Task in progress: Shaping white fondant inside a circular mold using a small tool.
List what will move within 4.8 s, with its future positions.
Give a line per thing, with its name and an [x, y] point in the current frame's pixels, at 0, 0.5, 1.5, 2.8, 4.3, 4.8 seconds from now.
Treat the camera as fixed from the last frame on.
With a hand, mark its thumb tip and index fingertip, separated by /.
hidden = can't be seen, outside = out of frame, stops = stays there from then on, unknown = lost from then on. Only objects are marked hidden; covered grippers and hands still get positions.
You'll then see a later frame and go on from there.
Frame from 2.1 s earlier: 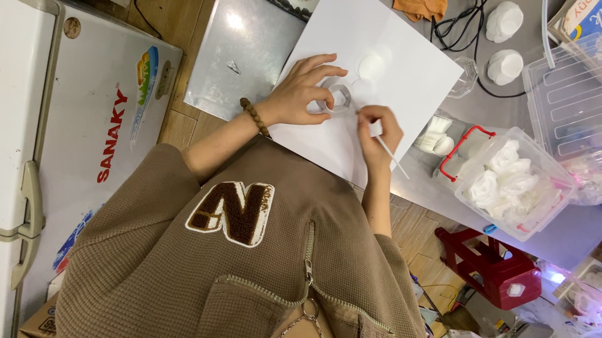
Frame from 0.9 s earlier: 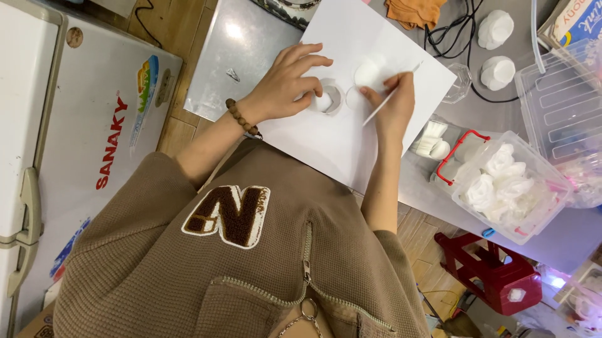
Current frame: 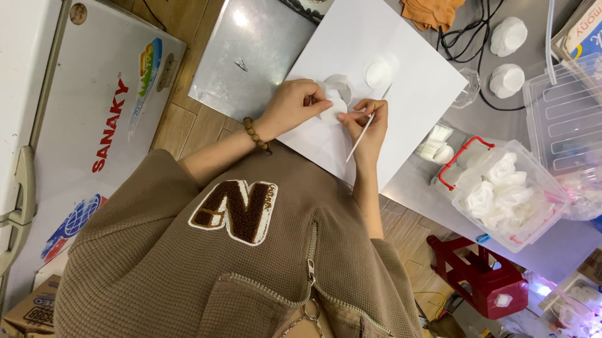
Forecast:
thin white brush: [369, 123] [367, 122] [361, 123] [475, 118] [369, 148] [362, 139]
right hand: [339, 112]/[365, 112] [343, 108]/[364, 112] [341, 107]/[352, 116] [475, 105]/[468, 103] [355, 127]/[355, 127] [343, 116]/[343, 114]

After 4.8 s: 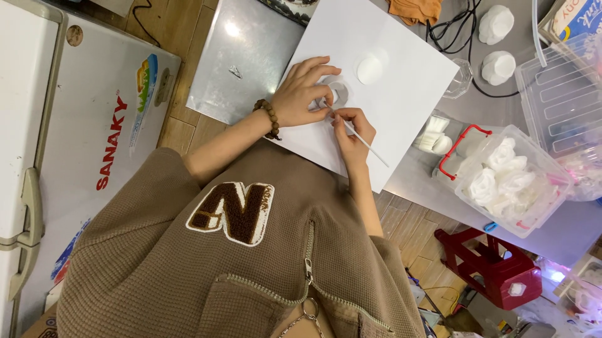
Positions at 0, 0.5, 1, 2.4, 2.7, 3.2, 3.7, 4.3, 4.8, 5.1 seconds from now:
thin white brush: [358, 137] [360, 138] [367, 138] [386, 110] [389, 80] [405, 107] [403, 118] [372, 130] stops
ring-shaped white flower in progress: [333, 93] [333, 93] [333, 95] [331, 93] [331, 96] [329, 99] [337, 102] [346, 97] stops
thin white round petal: hidden hidden hidden [368, 67] [367, 69] [383, 90] [385, 100] [345, 117] stops
left hand: [326, 111]/[321, 107] [327, 110]/[321, 107] [327, 109]/[321, 107] [328, 93]/[324, 89] [329, 91]/[323, 81] [308, 84]/[298, 81] [329, 103]/[324, 99] [337, 109]/[326, 109] stops
right hand: [338, 116]/[338, 114] [339, 115]/[338, 114] [341, 116]/[342, 115] [382, 93]/[393, 89] [359, 75]/[383, 73] [384, 97]/[391, 98] [383, 108]/[395, 93] [353, 117]/[372, 124] [353, 113]/[369, 123] [351, 113]/[369, 125]

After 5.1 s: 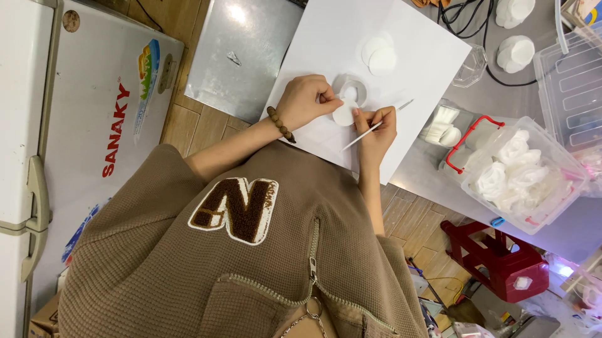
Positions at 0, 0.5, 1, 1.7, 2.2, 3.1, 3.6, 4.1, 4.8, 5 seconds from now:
thin white brush: [378, 124] [377, 123] [377, 123] [377, 120] [377, 121] [372, 113] [408, 86] [404, 80] [384, 116] [362, 120]
ring-shaped white flower in progress: [350, 92] [350, 92] [350, 92] [350, 92] [350, 92] [351, 96] [341, 98] [334, 97] [316, 87] [316, 87]
thin white round petal: [382, 62] [382, 62] [382, 62] [382, 62] [382, 62] [382, 62] [382, 62] [376, 76] [354, 102] [328, 109]
left hand: [339, 104]/[326, 104] [338, 102]/[326, 103] [339, 102]/[326, 103] [338, 106]/[325, 106] [344, 112]/[341, 105] [344, 99]/[337, 100] [331, 103]/[323, 100] [328, 103]/[322, 100] [304, 87]/[300, 86] [312, 94]/[307, 96]
right hand: [355, 108]/[374, 121] [357, 106]/[373, 121] [359, 104]/[373, 121] [356, 103]/[369, 113] [356, 104]/[367, 110] [351, 109]/[355, 110] [382, 76]/[395, 68] [379, 74]/[394, 77] [368, 101]/[376, 98] [341, 106]/[362, 115]

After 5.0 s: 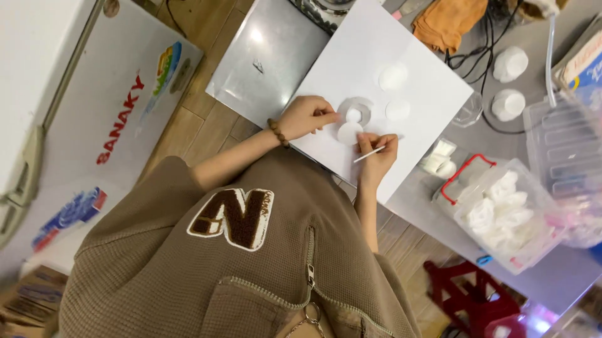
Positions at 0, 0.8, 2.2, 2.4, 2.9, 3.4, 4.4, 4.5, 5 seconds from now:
thin white brush: [379, 148] [378, 158] [380, 147] [379, 146] [394, 144] [419, 130] [393, 137] stops
ring-shaped white flower in progress: [355, 113] [355, 113] [373, 122] [371, 122] [365, 124] [359, 124] [361, 112] stops
thin white round petal: [398, 110] [398, 110] [398, 110] [398, 110] [398, 110] [400, 122] [363, 132] stops
left hand: [338, 118]/[332, 119] [344, 134]/[336, 132] [358, 134]/[351, 129] [357, 133]/[352, 129] [353, 140]/[347, 129] [348, 120]/[345, 124] [352, 130]/[344, 129] [352, 130]/[343, 130] [353, 114]/[350, 105]
right hand: [361, 133]/[379, 144] [362, 139]/[378, 154] [364, 139]/[363, 137] [362, 137]/[363, 137] [363, 137]/[388, 116] [396, 121]/[412, 127] [372, 126]/[388, 135] stops

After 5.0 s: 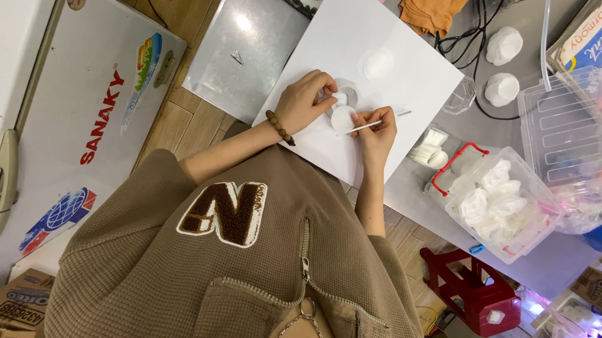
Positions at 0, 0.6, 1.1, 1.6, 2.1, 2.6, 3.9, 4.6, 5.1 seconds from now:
thin white brush: [374, 123] [370, 121] [368, 122] [368, 120] [369, 120] [366, 120] [422, 106] [481, 123] [380, 157]
ring-shaped white flower in progress: [342, 96] [342, 96] [343, 93] [343, 93] [343, 94] [344, 98] [345, 109] [338, 110] [344, 105]
left hand: [334, 100]/[331, 91] [338, 106]/[331, 96] [334, 98]/[334, 95] [337, 105]/[336, 94] [340, 110]/[333, 105] [339, 113]/[334, 108] [338, 114]/[330, 111] [333, 128]/[324, 124] [339, 121]/[331, 120]
right hand: [355, 113]/[373, 121] [351, 110]/[368, 119] [348, 110]/[364, 120] [349, 108]/[365, 119] [348, 108]/[363, 115] [349, 114]/[350, 112] [437, 108]/[428, 88] [473, 105]/[469, 117] [365, 135]/[367, 136]

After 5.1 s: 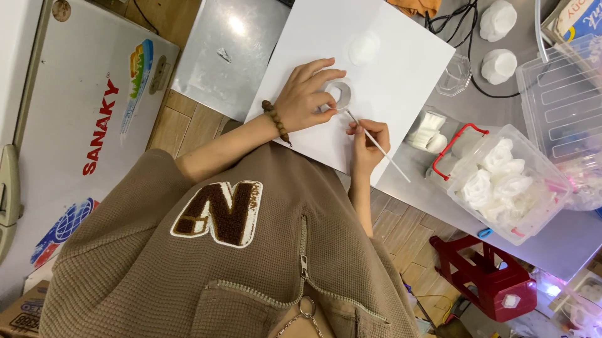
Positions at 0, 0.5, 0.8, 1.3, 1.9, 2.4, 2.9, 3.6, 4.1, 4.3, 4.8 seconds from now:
thin white brush: [377, 145] [376, 144] [373, 142] [368, 140] [384, 139] [383, 75] [391, 76] [347, 136] [354, 125] stops
ring-shaped white flower in progress: [336, 95] [337, 95] [336, 94] [335, 94] [333, 95] [322, 97] [325, 88] stops
thin white round petal: hidden hidden hidden hidden [363, 46] [363, 46] [374, 63] [324, 122] [324, 107] stops
left hand: [333, 111]/[324, 111] [334, 111]/[324, 110] [333, 116]/[325, 110] [332, 114]/[322, 111] [331, 114]/[321, 110] [316, 96]/[312, 95] [300, 94]/[300, 89] [320, 121]/[317, 119] [317, 100]/[310, 98] [318, 97]/[309, 90] [319, 98]/[311, 93]
right hand: [360, 124]/[363, 124] [359, 124]/[360, 126] [352, 122]/[355, 124] [342, 120]/[345, 120] [360, 118]/[361, 118] [362, 62]/[381, 53] [365, 66]/[393, 65] [318, 130]/[344, 126] [333, 107]/[354, 115] [330, 107]/[351, 114] [334, 103]/[352, 113]

